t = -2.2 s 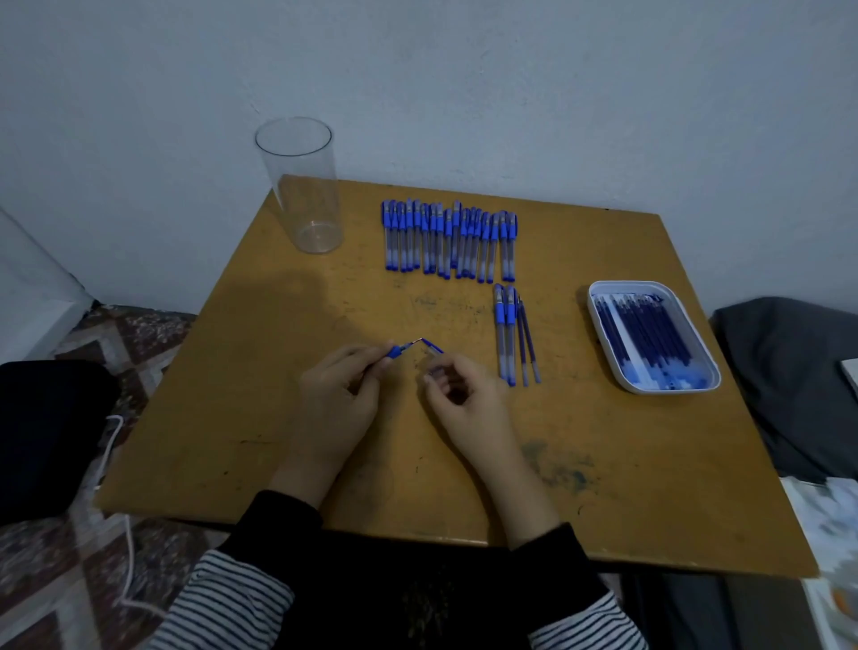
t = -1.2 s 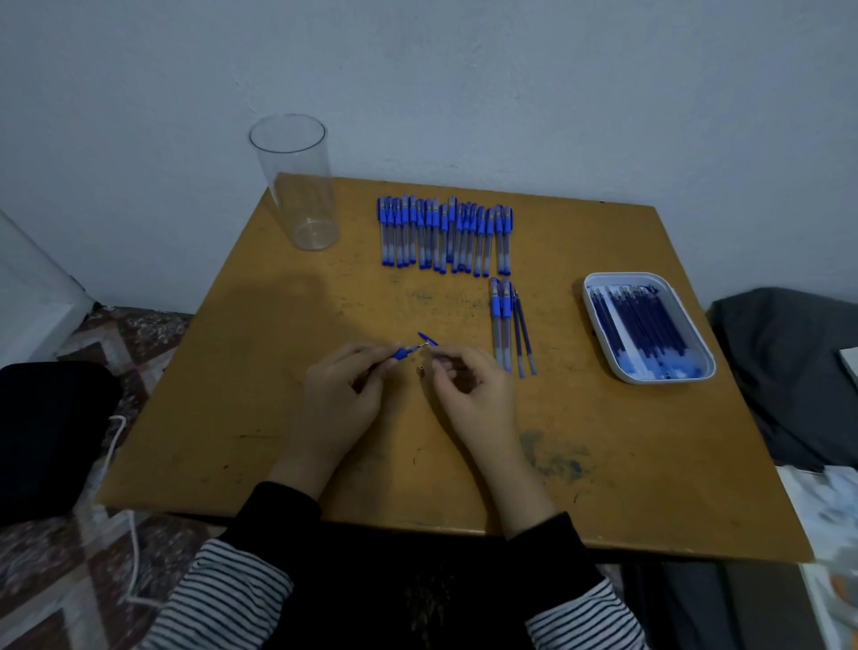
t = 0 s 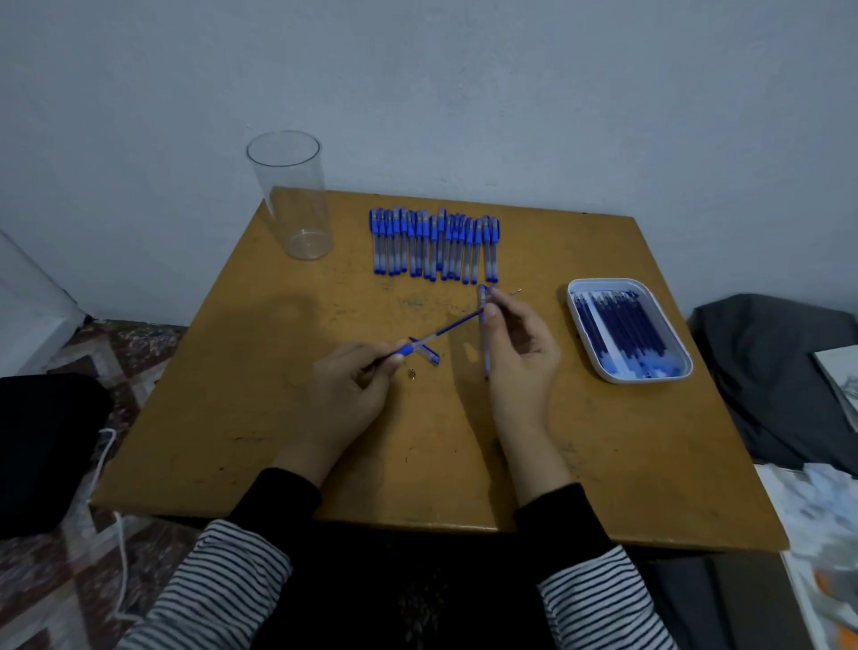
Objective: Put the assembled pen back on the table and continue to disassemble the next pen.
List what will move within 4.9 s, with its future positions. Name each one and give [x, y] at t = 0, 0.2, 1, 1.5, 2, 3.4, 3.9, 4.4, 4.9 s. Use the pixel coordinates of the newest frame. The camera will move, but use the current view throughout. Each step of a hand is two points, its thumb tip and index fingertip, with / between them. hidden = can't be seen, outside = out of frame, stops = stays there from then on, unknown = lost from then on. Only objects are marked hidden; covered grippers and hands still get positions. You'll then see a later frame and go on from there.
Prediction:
blue-grip clear pen: [386, 357] [404, 342] [419, 311] [420, 312] [478, 330] [510, 358] [508, 358] stops
blue ink refill: [463, 319] [501, 305] [523, 338] [523, 341] [517, 327] stops
blue ink refill: hidden hidden hidden hidden hidden [603, 333] [587, 309] [580, 327] [583, 328]
left hand: [393, 357]/[400, 341] [411, 340]/[417, 324] [425, 309]/[431, 295] [427, 310]/[434, 294] [484, 329]/[490, 311] [522, 357]/[523, 337] [522, 359]/[523, 337] [524, 356]/[524, 337] [518, 353]/[517, 332]
right hand: [494, 311]/[494, 293] [542, 290]/[546, 272] [516, 310]/[511, 300] [514, 312]/[509, 300] [595, 313]/[588, 304] [611, 338]/[601, 330] [584, 328]/[585, 302] [576, 332]/[582, 318] [578, 333]/[586, 318]

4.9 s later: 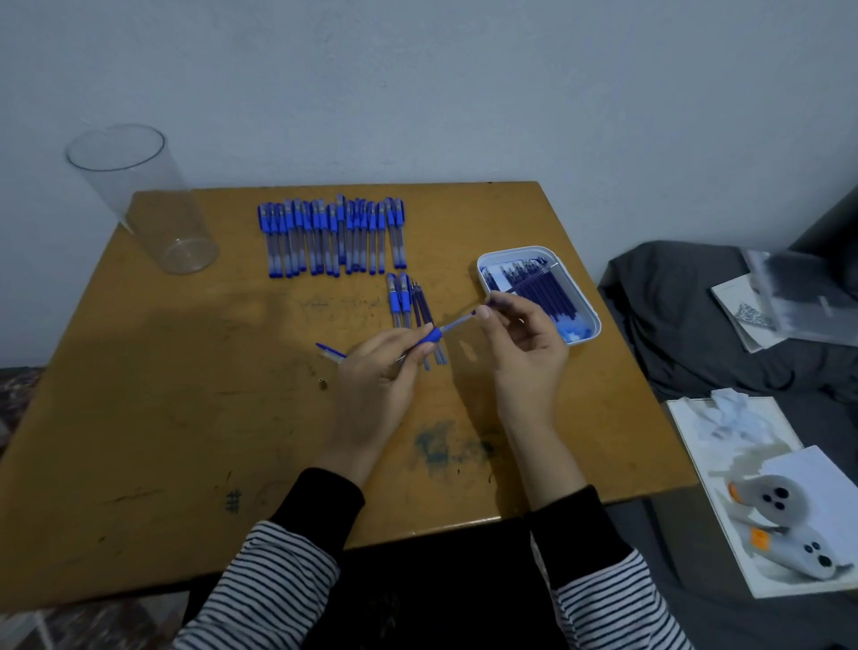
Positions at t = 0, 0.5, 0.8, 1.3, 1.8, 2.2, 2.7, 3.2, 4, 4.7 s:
blue-grip clear pen: [413, 348] [409, 347] [393, 350] [363, 358] [319, 370] [263, 383] [266, 392] [262, 393] [274, 400] [275, 402]
small metal pen tip cone: [323, 385] [323, 385] hidden hidden hidden [326, 383] [320, 378] [322, 358] [314, 381] [314, 383]
blue ink refill: [488, 307] [478, 301] [458, 313] [401, 336] [358, 345] [300, 358] [305, 367] [305, 368] hidden hidden
left hand: [427, 343]/[424, 322] [424, 342]/[419, 318] [405, 349]/[401, 324] [374, 357]/[370, 333] [327, 368]/[325, 348] [277, 379]/[274, 354] [275, 392]/[274, 366] [272, 390]/[272, 366] [280, 398]/[281, 380] [283, 399]/[283, 381]
right hand: [483, 313]/[490, 297] [457, 325]/[458, 298] [440, 323]/[444, 299] [413, 329]/[410, 312] [388, 348]/[382, 320] [330, 388]/[323, 368] [318, 385]/[315, 371] [322, 366]/[321, 352] [311, 381]/[308, 374] [307, 385]/[307, 374]

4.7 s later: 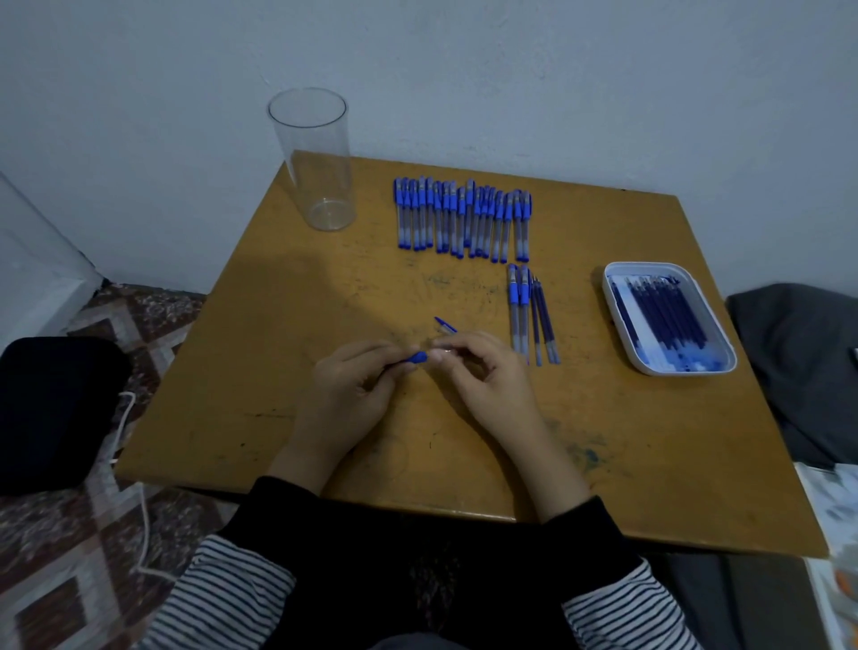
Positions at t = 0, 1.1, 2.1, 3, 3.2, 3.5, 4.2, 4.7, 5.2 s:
blue-grip clear pen: [398, 363] [400, 363] [388, 354] [398, 354] [398, 354] [400, 354] [427, 335] [508, 297] [515, 297]
pen cap with blue clip: [446, 326] [446, 326] [444, 329] [431, 338] [431, 338] [430, 340] [452, 318] [505, 272] [504, 275]
left hand: [405, 362]/[409, 345] [403, 361]/[407, 344] [396, 355]/[399, 337] [392, 353]/[399, 332] [393, 352]/[399, 332] [393, 352]/[399, 332] [420, 343]/[420, 318] [467, 295]/[465, 259] [469, 291]/[465, 256]
right hand: [433, 354]/[431, 343] [438, 354]/[436, 346] [472, 338]/[465, 324] [443, 344]/[448, 330] [439, 346]/[446, 332] [437, 348]/[443, 335] [460, 323]/[468, 295] [503, 252]/[502, 246] [501, 260]/[499, 251]

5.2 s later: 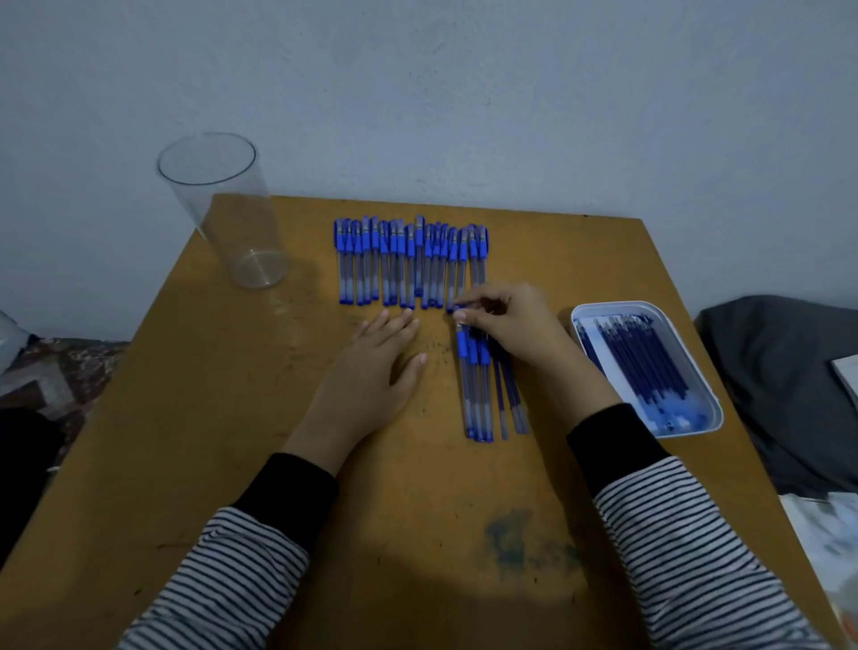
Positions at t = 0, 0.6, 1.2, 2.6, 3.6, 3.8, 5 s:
blue-grip clear pen: [465, 377] [442, 427] stops
blue-grip clear pen: [473, 257] [473, 257] [473, 268] [428, 303] [376, 414] [374, 415] [337, 392]
pen cap with blue clip: [473, 236] [473, 236] [477, 237] [420, 240] [398, 407] [399, 408] [387, 402]
left hand: [421, 352]/[415, 309] [419, 324]/[416, 290] [430, 301]/[422, 263] [421, 290]/[414, 250] [386, 425]/[388, 403] [383, 424]/[388, 403] [342, 397]/[348, 364]
right hand: [456, 312]/[453, 300] [464, 296]/[457, 290] [482, 274]/[481, 260] [438, 343]/[437, 314] [411, 394]/[415, 393] [412, 396]/[416, 397] [398, 402]/[399, 385]

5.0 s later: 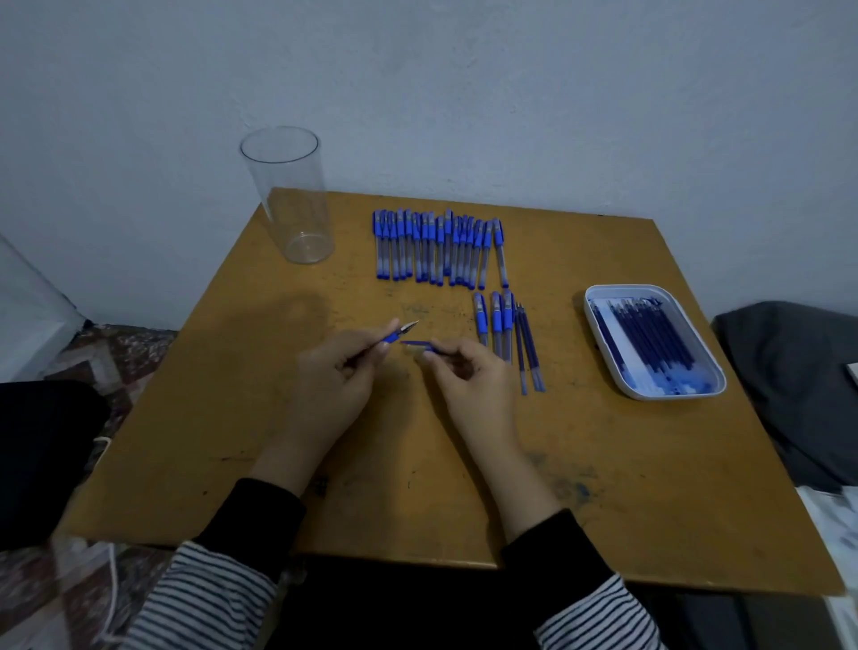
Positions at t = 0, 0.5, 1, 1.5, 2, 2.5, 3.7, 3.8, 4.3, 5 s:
blue-grip clear pen: [374, 347] [373, 354] [376, 356] [387, 371] [390, 375] [393, 380] [376, 369] [375, 367] [373, 367] [387, 378]
small metal pen tip cone: [409, 326] [412, 339] [416, 344] [423, 360] [428, 364] [430, 371] [433, 364] [425, 369] [417, 379] [419, 380]
left hand: [381, 344]/[388, 314] [379, 355]/[389, 332] [378, 355]/[390, 337] [385, 370]/[397, 357] [391, 372]/[400, 360] [396, 379]/[406, 366] [380, 369]/[389, 356] [377, 367]/[386, 356] [372, 368]/[381, 356] [388, 377]/[397, 365]
right hand: [429, 354]/[430, 339] [426, 359]/[426, 342] [425, 357]/[432, 324] [422, 363]/[422, 345] [424, 370]/[423, 361] [424, 376]/[423, 367] [436, 367]/[431, 358] [431, 373]/[425, 363] [419, 382]/[414, 362] [435, 367]/[430, 363]

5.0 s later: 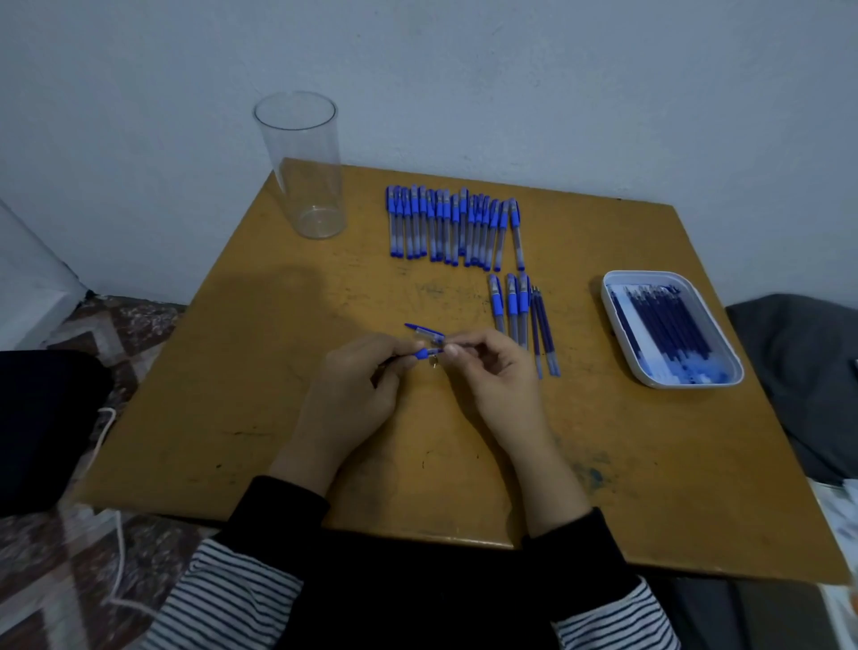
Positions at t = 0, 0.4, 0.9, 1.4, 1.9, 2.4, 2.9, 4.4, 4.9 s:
blue-grip clear pen: [402, 358] [394, 350] [402, 338] [424, 291] [434, 297] [450, 309] [513, 340] [526, 349] [524, 350]
blue ink refill: [440, 348] [458, 329] [501, 313] [572, 339] [559, 344] [558, 336] stops
blue ink refill: hidden hidden hidden hidden hidden hidden hidden [644, 314] [622, 317]
left hand: [403, 357]/[413, 345] [396, 349]/[406, 337] [406, 339]/[413, 325] [430, 290]/[437, 276] [441, 295]/[447, 282] [458, 305]/[462, 290] [529, 337]/[530, 320] [539, 349]/[543, 330] [536, 349]/[541, 330]
right hand: [451, 348]/[446, 344] [476, 333]/[482, 315] [535, 311]/[540, 297] [576, 299]/[557, 278] [549, 300]/[539, 289] [569, 304]/[552, 290] [653, 326]/[638, 313] [648, 329]/[639, 305] [610, 323]/[625, 307]

